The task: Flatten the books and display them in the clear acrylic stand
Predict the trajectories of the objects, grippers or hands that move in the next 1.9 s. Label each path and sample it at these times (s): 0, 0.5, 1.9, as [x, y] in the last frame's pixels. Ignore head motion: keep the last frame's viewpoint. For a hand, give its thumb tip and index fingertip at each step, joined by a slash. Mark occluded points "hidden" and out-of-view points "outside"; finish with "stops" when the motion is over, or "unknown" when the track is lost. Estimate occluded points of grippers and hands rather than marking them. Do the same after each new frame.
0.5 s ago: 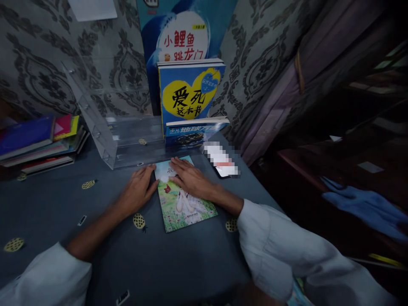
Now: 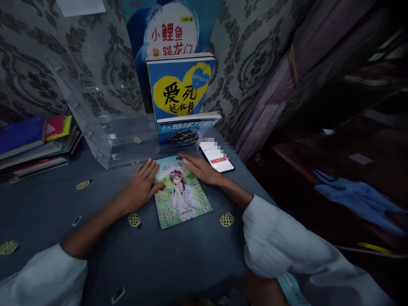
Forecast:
left hand: [164, 184]/[159, 165] [182, 189]/[184, 164] [201, 233]/[221, 211]

